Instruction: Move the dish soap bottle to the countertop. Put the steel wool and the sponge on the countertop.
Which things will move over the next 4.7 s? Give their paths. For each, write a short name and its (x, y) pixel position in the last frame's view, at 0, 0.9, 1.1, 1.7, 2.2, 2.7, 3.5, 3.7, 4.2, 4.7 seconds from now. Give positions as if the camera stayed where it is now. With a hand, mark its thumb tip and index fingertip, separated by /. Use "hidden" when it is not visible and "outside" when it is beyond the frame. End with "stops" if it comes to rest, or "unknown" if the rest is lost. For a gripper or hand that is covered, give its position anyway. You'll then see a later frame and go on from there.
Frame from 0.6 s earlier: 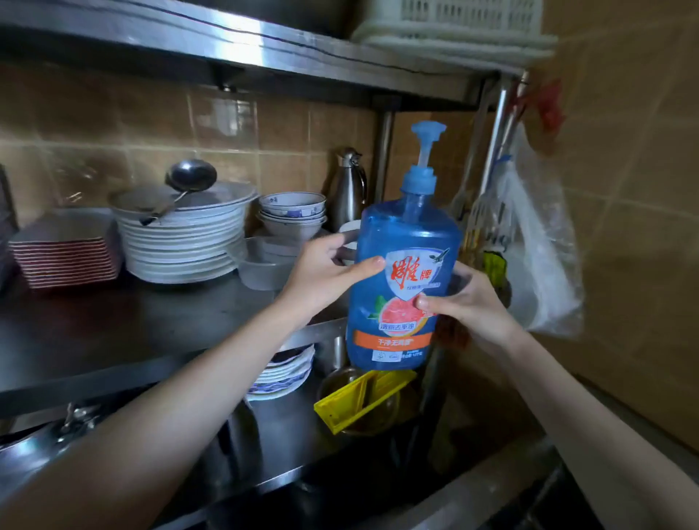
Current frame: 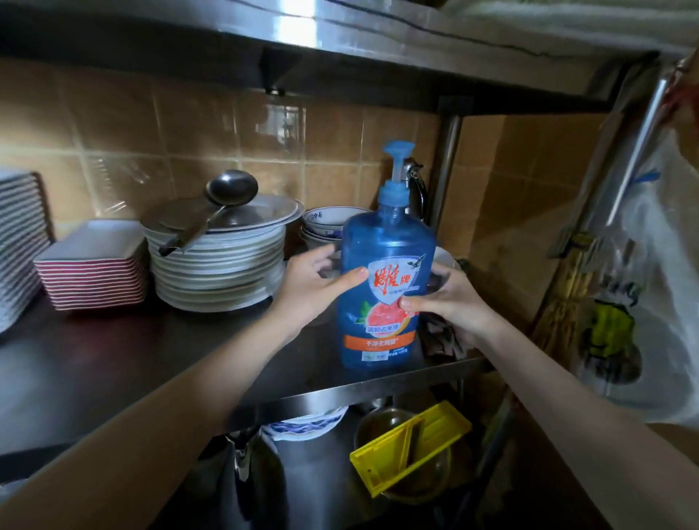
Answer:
left hand: (365, 272)/(359, 248) (366, 275)/(337, 250) (364, 288)/(339, 254) (387, 355)/(379, 322) (482, 461)/(484, 439) outside outside outside outside outside
right hand: (398, 305)/(397, 267) (396, 303)/(394, 277) (411, 316)/(410, 290) (486, 388)/(489, 341) outside/(608, 506) outside outside outside outside outside

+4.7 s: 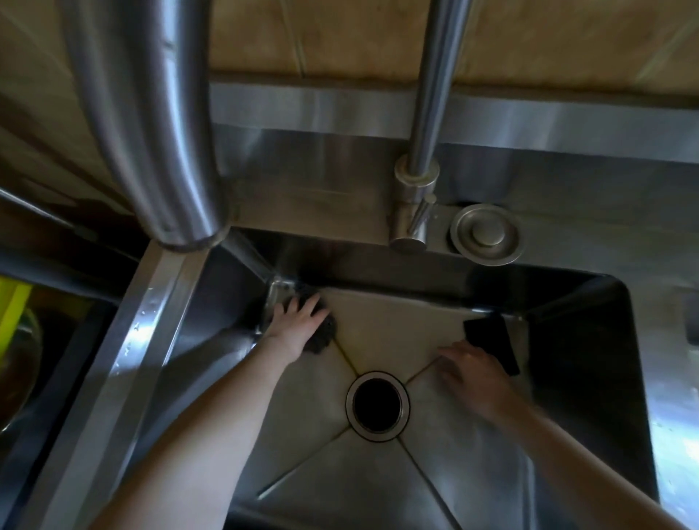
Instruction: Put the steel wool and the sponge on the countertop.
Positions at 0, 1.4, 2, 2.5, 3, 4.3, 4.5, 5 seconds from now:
gray steel wool scrubber: (313, 327) (318, 343) (295, 344) (144, 369) outside hidden hidden hidden
dark rectangular sponge: (491, 343) (460, 343) (421, 346) (323, 369) outside hidden hidden hidden
left hand: (290, 341)/(326, 302) (308, 358)/(327, 317) (273, 368)/(289, 309) (73, 426)/(66, 330) unknown
right hand: (444, 368)/(431, 346) (450, 368)/(467, 333) (412, 387)/(420, 330) (317, 432)/(317, 354) outside unknown

